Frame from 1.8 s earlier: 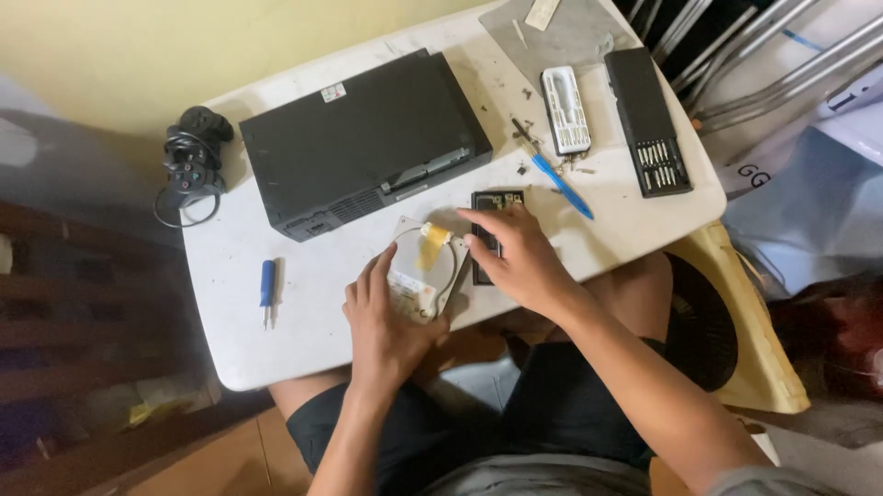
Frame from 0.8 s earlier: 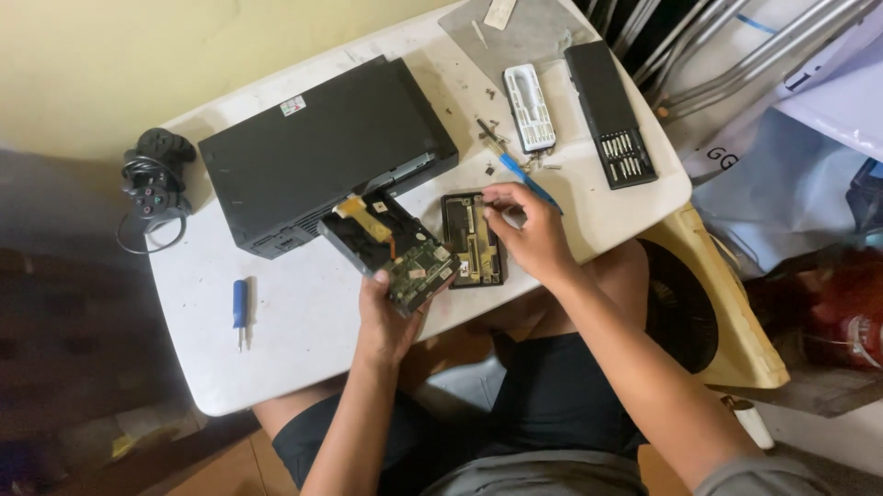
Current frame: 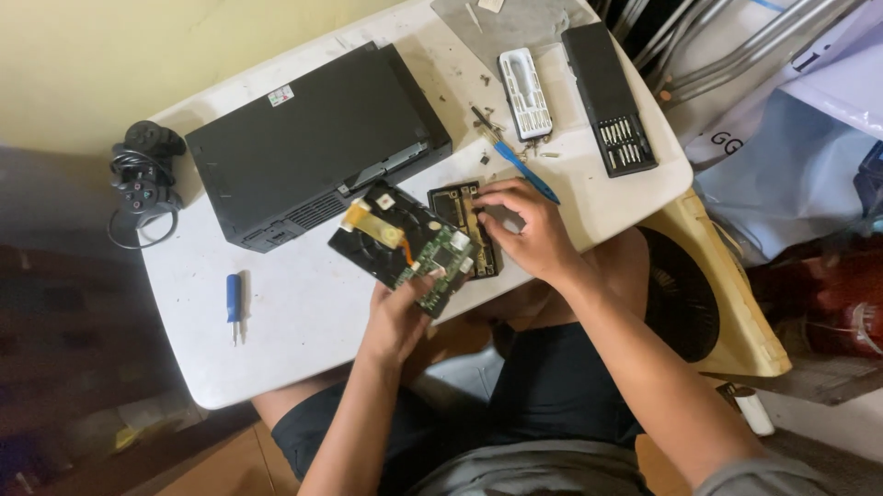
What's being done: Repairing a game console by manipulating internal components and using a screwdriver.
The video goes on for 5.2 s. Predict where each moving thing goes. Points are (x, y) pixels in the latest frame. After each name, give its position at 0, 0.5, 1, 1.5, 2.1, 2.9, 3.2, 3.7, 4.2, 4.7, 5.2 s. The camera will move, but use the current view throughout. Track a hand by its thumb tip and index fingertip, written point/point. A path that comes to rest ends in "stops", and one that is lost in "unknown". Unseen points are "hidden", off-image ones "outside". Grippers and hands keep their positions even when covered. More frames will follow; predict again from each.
hard drive with yellow tape: (403, 247) (420, 221) (383, 210) (443, 205) (405, 233) (371, 231) (365, 234) (365, 257) (344, 266) (362, 241) (369, 232)
black console network adapter: (464, 227) (471, 197) (471, 197) (475, 230) (462, 235) (462, 235) (466, 212) (468, 209) (472, 210) (471, 212) (472, 226)
left hand: (442, 268)/(437, 236) (431, 253)/(366, 199) (438, 241)/(390, 178) (489, 256)/(446, 161) (449, 262)/(424, 216) (376, 246)/(350, 208) (288, 236)/(326, 200) (308, 250)/(381, 200) (290, 265)/(340, 208) (341, 234)/(367, 215) (372, 229)/(394, 220)
right hand: (480, 213)/(474, 201) (455, 256)/(454, 214) (494, 193)/(476, 175) (473, 211)/(475, 190) (474, 230)/(475, 216) (466, 247)/(463, 210) (475, 225)/(474, 181) (476, 228)/(482, 175) (484, 218)/(482, 173) (480, 227)/(485, 177) (467, 258)/(496, 179)

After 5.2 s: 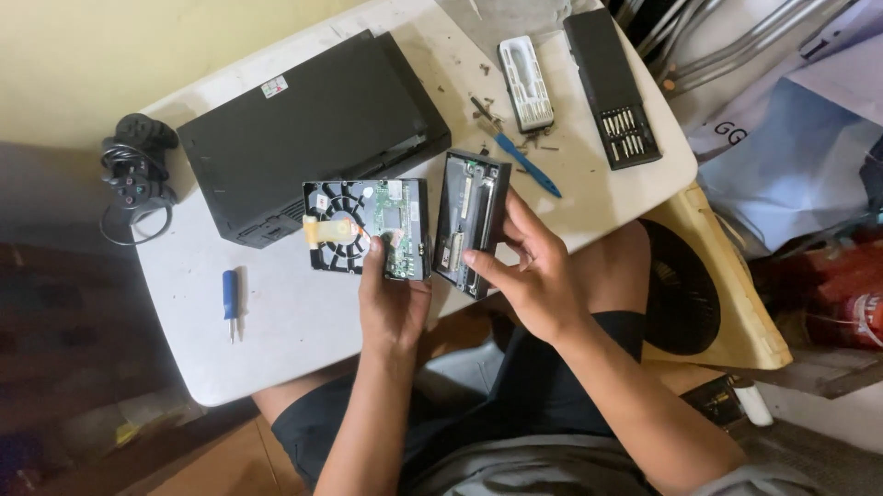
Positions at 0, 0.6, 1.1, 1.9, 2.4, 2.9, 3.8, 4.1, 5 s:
hard drive with yellow tape: (366, 229) (368, 244) (373, 242) (349, 204) (366, 200) (357, 249) (458, 191) (480, 177) (372, 212)
black console network adapter: (470, 223) (463, 225) (466, 218) (457, 227) (470, 221) (452, 246) (447, 268) (446, 277) (480, 204)
left hand: (368, 227)/(392, 216) (386, 245)/(402, 233) (407, 250)/(388, 229) (324, 198)/(348, 197) (356, 207)/(342, 193) (319, 226)/(361, 217) (470, 165)/(464, 124) (515, 245)/(462, 111) (343, 209)/(376, 189)
right hand: (465, 256)/(495, 175) (456, 255)/(480, 171) (461, 244)/(481, 172) (462, 233)/(455, 189) (470, 238)/(481, 181) (447, 261)/(447, 207) (447, 237)/(447, 217) (451, 237)/(449, 228) (471, 233)/(505, 141)

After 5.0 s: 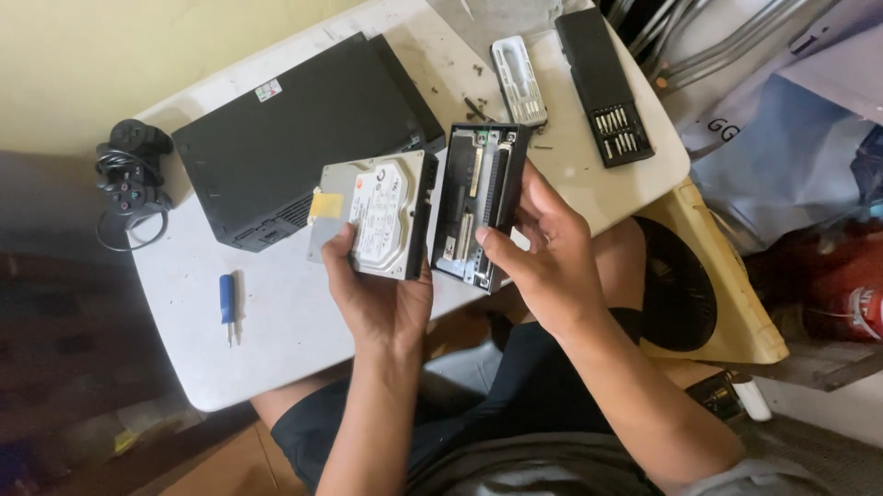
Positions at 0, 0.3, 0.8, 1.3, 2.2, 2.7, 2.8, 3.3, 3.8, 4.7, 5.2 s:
hard drive with yellow tape: (371, 215) (359, 228) (351, 244) (372, 245) (390, 240) (380, 213) (374, 204) (396, 219) (400, 225) (383, 180) (378, 167)
black console network adapter: (479, 205) (474, 213) (469, 211) (472, 203) (474, 212) (458, 228) (453, 228) (467, 256) (456, 278) (423, 216) (408, 188)
left hand: (342, 213)/(375, 193) (366, 251)/(364, 188) (387, 263)/(363, 209) (427, 254)/(392, 222) (443, 229)/(402, 211) (390, 202)/(362, 203) (372, 193)/(358, 196) (395, 209)/(398, 208) (404, 212)/(412, 218) (378, 181)/(371, 175) (351, 174)/(352, 181)
right hand: (470, 234)/(502, 142) (467, 249)/(496, 156) (467, 244)/(487, 157) (463, 237)/(477, 154) (459, 241)/(473, 159) (453, 261)/(479, 189) (448, 285)/(481, 192) (432, 307)/(515, 214) (413, 321)/(497, 259) (385, 257)/(461, 200) (376, 222)/(450, 169)

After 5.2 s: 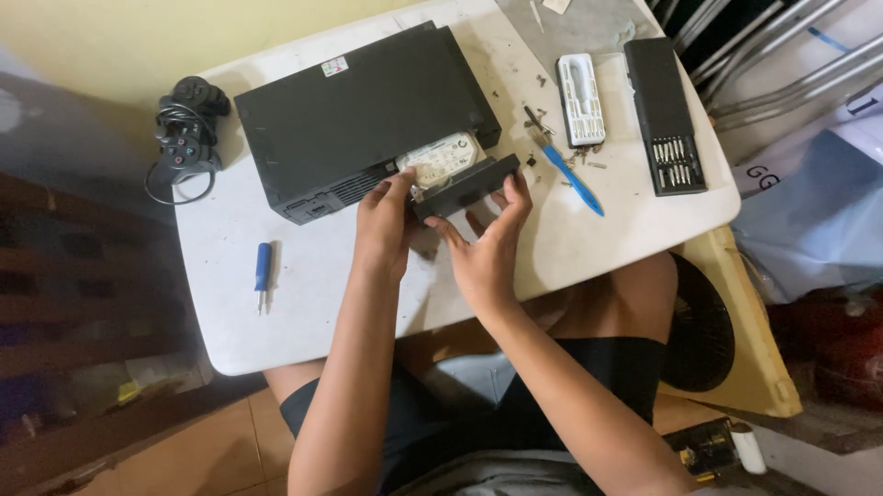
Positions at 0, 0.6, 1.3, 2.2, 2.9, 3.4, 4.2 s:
hard drive with yellow tape: (439, 161) (438, 155) (434, 148) (408, 151) hidden hidden hidden
black console network adapter: (466, 186) (464, 179) (454, 165) (441, 155) (440, 154) stops
left hand: (412, 164)/(406, 172) (422, 155)/(426, 177) (409, 161)/(419, 172) (403, 190)/(380, 177) (402, 175)/(388, 162) (407, 175)/(386, 170) (405, 175)/(387, 173)
right hand: (429, 215)/(511, 174) (428, 204)/(508, 167) (420, 193)/(499, 155) (407, 181)/(486, 146) (407, 177)/(484, 149) (445, 152)/(463, 128) (449, 150)/(462, 128)

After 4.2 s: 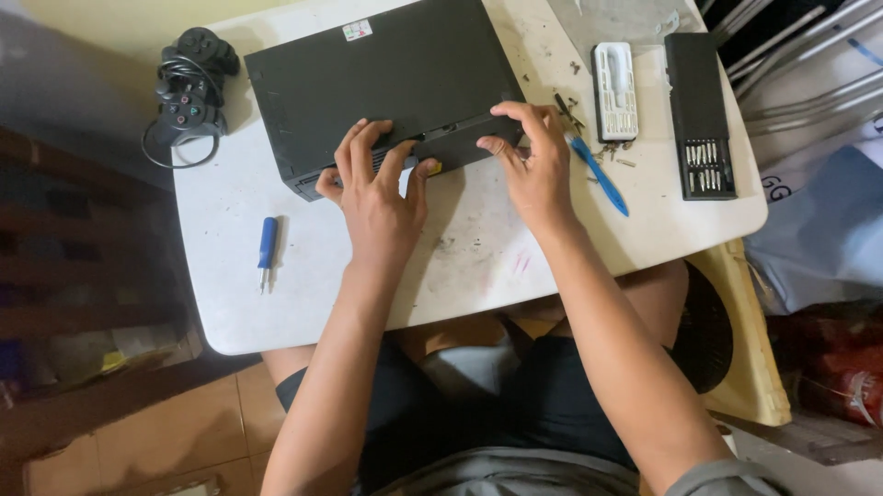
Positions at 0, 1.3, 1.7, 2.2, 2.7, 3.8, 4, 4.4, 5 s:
black console network adapter: (465, 141) (476, 143) (471, 144) (468, 146) (471, 146) (482, 165) (482, 167) (486, 179) (489, 190)
left hand: (432, 156)/(413, 152) (435, 161)/(410, 157) (431, 159)/(403, 162) (430, 160)/(407, 166) (430, 171)/(406, 170) (444, 202)/(431, 176) (441, 201)/(430, 178) (443, 210)/(435, 185) (443, 230)/(447, 200)
right hand: (481, 133)/(497, 110) (480, 146)/(517, 103) (493, 136)/(518, 113) (492, 138)/(518, 111) (492, 146)/(515, 118) (504, 167)/(525, 133) (490, 181)/(521, 135) (493, 190)/(521, 155) (500, 220)/(526, 182)

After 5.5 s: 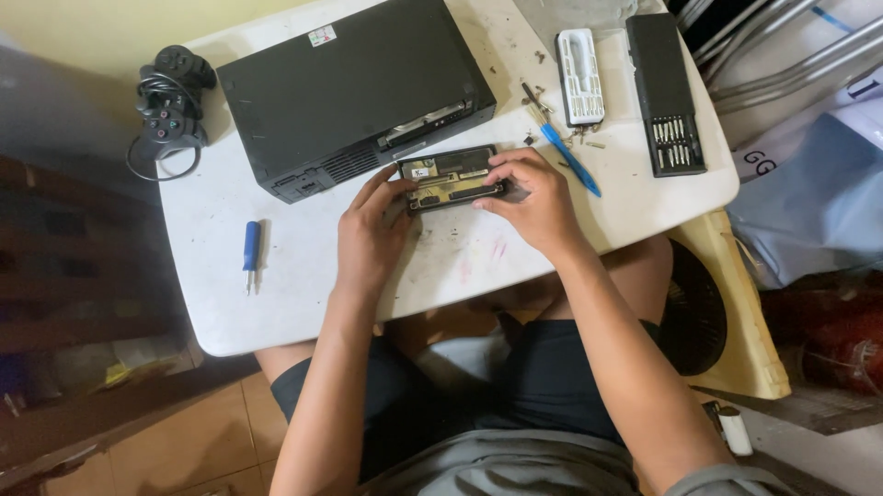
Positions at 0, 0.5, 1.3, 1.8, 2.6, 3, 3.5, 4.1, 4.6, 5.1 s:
left hand: (407, 216)/(417, 190) (402, 209)/(415, 198) (410, 201)/(412, 189) (431, 225)/(423, 192) (428, 229)/(419, 193) stops
right hand: (476, 203)/(489, 185) (476, 207)/(486, 190) (474, 199)/(479, 176) (476, 215)/(475, 198) (478, 219)/(493, 161) (476, 217)/(490, 162) (476, 216)/(488, 165) (483, 216)/(487, 178) stops

